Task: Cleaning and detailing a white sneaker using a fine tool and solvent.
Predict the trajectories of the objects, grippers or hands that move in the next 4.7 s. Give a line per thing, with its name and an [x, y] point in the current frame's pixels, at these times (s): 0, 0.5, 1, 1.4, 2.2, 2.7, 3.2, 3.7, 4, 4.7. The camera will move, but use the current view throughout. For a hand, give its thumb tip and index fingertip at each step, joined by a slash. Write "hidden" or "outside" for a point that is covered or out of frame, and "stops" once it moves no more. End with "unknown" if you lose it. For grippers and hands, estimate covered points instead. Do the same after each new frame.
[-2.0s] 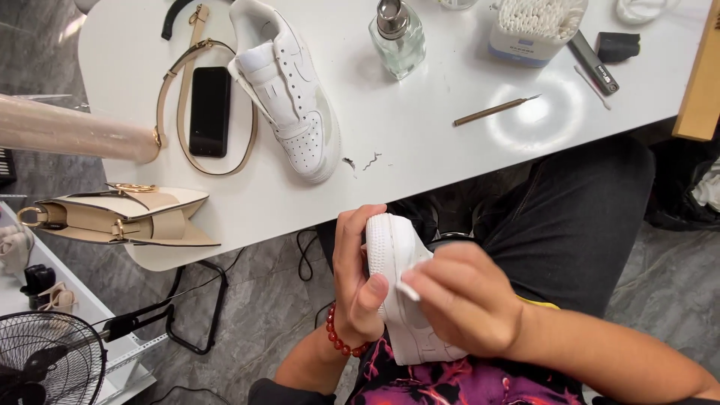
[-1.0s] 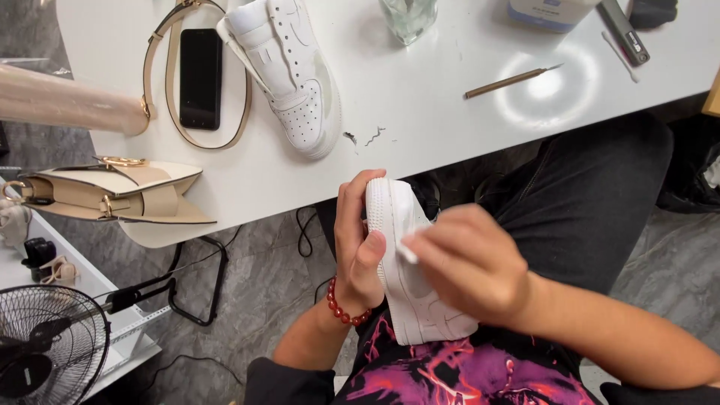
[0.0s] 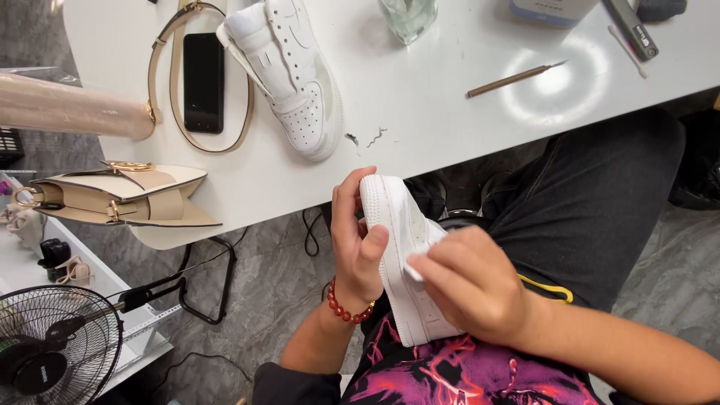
white sneaker with grey toe panel: [407, 263] [417, 271] [427, 288] [433, 294] [426, 288] [398, 252] [347, 223] [320, 247] [323, 264] [387, 274]
white cotton wipe: [414, 271] [420, 246] [413, 255] [429, 268] [426, 251] [475, 213] [497, 362] [348, 399] outside [534, 252]
left hand: [383, 226]/[370, 173] [389, 239]/[378, 177] [359, 216]/[391, 160] [383, 233]/[416, 177] [371, 218]/[399, 175] [331, 197]/[320, 147] [246, 191]/[289, 153] [274, 195]/[316, 161] [285, 188]/[326, 155] [298, 191]/[346, 148]
right hand: [420, 269]/[414, 250] [429, 250]/[423, 230] [427, 263]/[416, 235] [444, 292]/[427, 267] [438, 280]/[432, 265] [468, 224]/[465, 215] [516, 352]/[496, 332] outside outside [530, 262]/[524, 255]

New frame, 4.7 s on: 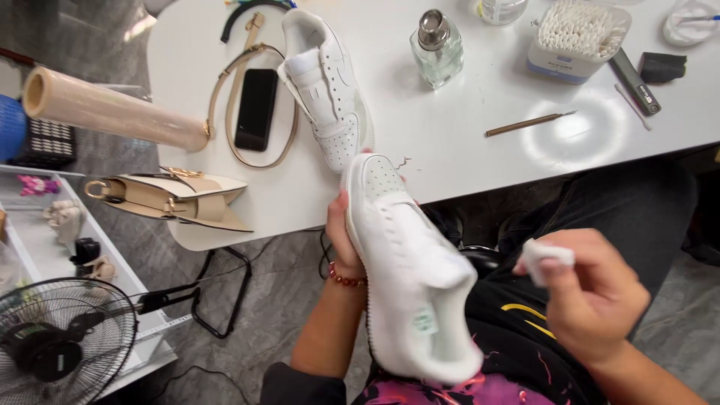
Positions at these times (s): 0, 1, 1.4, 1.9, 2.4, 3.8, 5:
white sneaker with grey toe panel: [407, 270] [442, 277] [447, 276] [452, 270] [340, 236] [320, 300] [408, 251]
white cotton wipe: [544, 259] [455, 271] [460, 272] [456, 239] [489, 234] [367, 403] [520, 254]
left hand: [336, 188]/[382, 156] [427, 253]/[407, 179] [427, 246]/[411, 181] [432, 235]/[414, 174] [254, 251]/[225, 207] [289, 270]/[303, 246] [416, 317]/[380, 262]
right hand: [540, 267]/[535, 261] [458, 271]/[458, 250] [461, 275]/[458, 254] [462, 245]/[459, 229] [499, 225]/[483, 223] [362, 401]/[366, 397] [537, 248]/[514, 243]

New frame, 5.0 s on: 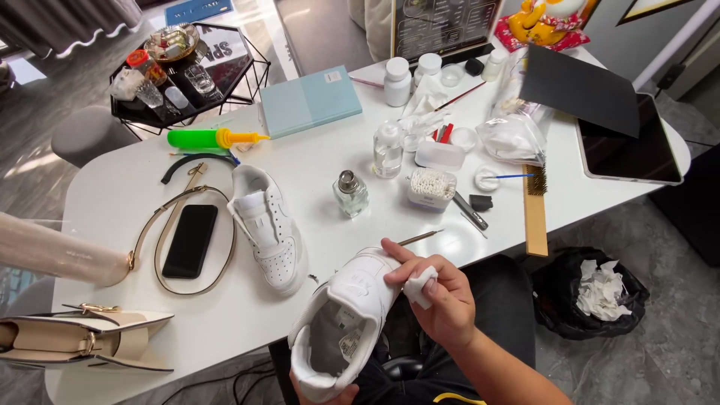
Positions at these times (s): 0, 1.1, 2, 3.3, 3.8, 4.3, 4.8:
white sneaker with grey toe panel: [343, 321] [330, 326] [339, 353] [320, 334] [324, 347] [324, 351] [344, 361]
white cotton wipe: [421, 287] [382, 387] outside [386, 391] outside outside [456, 332]
left hand: [355, 403]/[315, 354] [309, 390]/[304, 319] [297, 348]/[294, 321] [291, 386]/[255, 327] [287, 372]/[251, 328] [281, 367]/[251, 329] [289, 383]/[234, 348]
right hand: [430, 280]/[416, 280] [378, 384]/[376, 375] outside/[404, 403] [385, 400]/[375, 389] outside outside [471, 327]/[452, 328]

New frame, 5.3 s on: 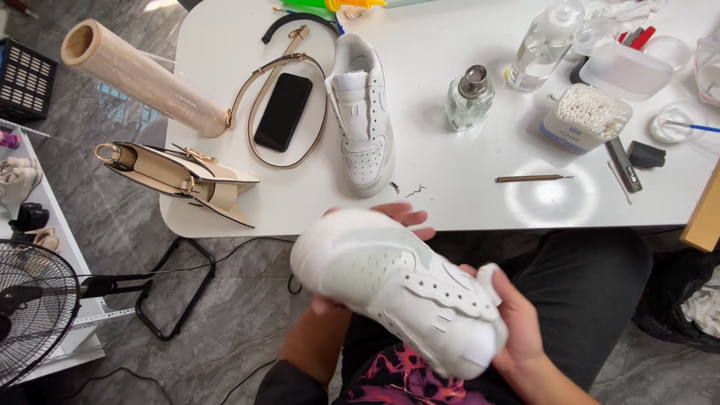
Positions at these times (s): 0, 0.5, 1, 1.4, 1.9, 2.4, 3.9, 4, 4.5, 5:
white sneaker with grey toe panel: [399, 290] [418, 318] [447, 335] [454, 334] [453, 335] [457, 329] [469, 314] [469, 312] [465, 300] [457, 312]
white cotton wipe: [491, 281] [498, 286] [477, 299] [498, 305] [498, 300] [501, 296] [491, 270] [481, 277] [471, 273] [488, 261]
left hand: [316, 311]/[354, 203] [343, 269]/[467, 270] [395, 307]/[459, 267] [399, 310]/[465, 277] [403, 304]/[465, 279] [406, 302]/[466, 274] [434, 276]/[464, 238] [435, 277]/[463, 239] [440, 245]/[452, 217] [424, 255]/[453, 241]
right hand: [496, 269]/[462, 272] [497, 284]/[505, 269] [475, 299]/[480, 278] [490, 314]/[489, 292] [492, 305]/[493, 283] [491, 303]/[496, 283] [486, 269]/[492, 254] [484, 274]/[488, 255] [479, 277]/[481, 253] [491, 275]/[488, 256]

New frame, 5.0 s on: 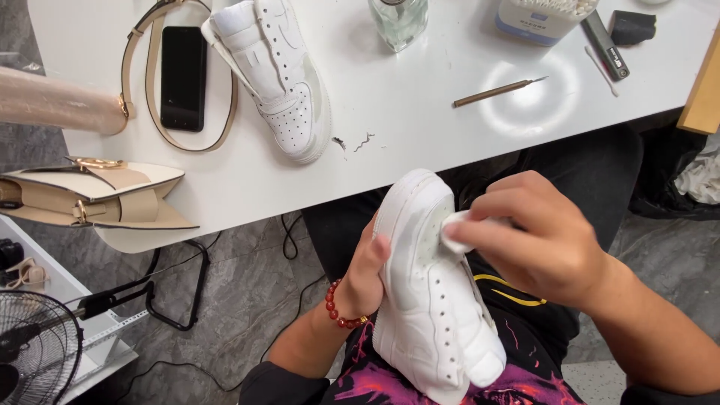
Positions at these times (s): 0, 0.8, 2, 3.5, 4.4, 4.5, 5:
white sneaker with grey toe panel: [432, 290] [422, 287] [409, 292] [425, 291] [427, 287] [411, 284] [411, 289]
white cotton wipe: [454, 233] [460, 259] [458, 278] [483, 266] [459, 225] [454, 247] [466, 259]
left hand: [379, 238]/[421, 199] [342, 242]/[419, 188] [323, 248]/[414, 191] [348, 250]/[432, 213] [364, 232]/[424, 219] [341, 228]/[431, 205] [329, 220]/[442, 213]
right hand: [462, 247]/[452, 230] [459, 263]/[459, 246] [452, 281]/[448, 260] [471, 266]/[465, 262] [459, 232]/[459, 221] [461, 248]/[457, 236] [457, 256]/[461, 240]

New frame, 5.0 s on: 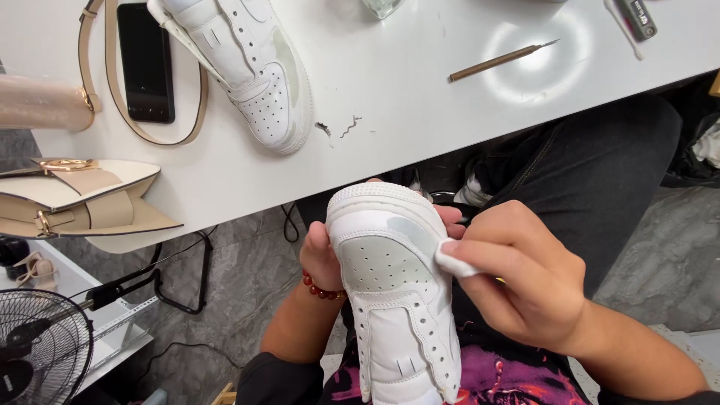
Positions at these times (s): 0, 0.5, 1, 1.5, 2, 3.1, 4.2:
white sneaker with grey toe panel: [394, 295] [387, 297] [383, 296] [388, 314] [389, 312] [388, 303] [403, 305]
white cotton wipe: [454, 260] [432, 284] [441, 281] [451, 268] [438, 270] [427, 259] [435, 263]
left hand: [295, 225]/[429, 204] [286, 233]/[406, 203] [276, 234]/[398, 190] [346, 310]/[403, 214] [353, 306]/[405, 214] [347, 297]/[383, 193] [365, 298]/[412, 210]
right hand: [445, 255]/[447, 239] [437, 278]/[430, 264] [442, 278]/[436, 265] [452, 265]/[446, 251] [439, 270]/[436, 257] [426, 264]/[435, 253] [432, 263]/[444, 256]

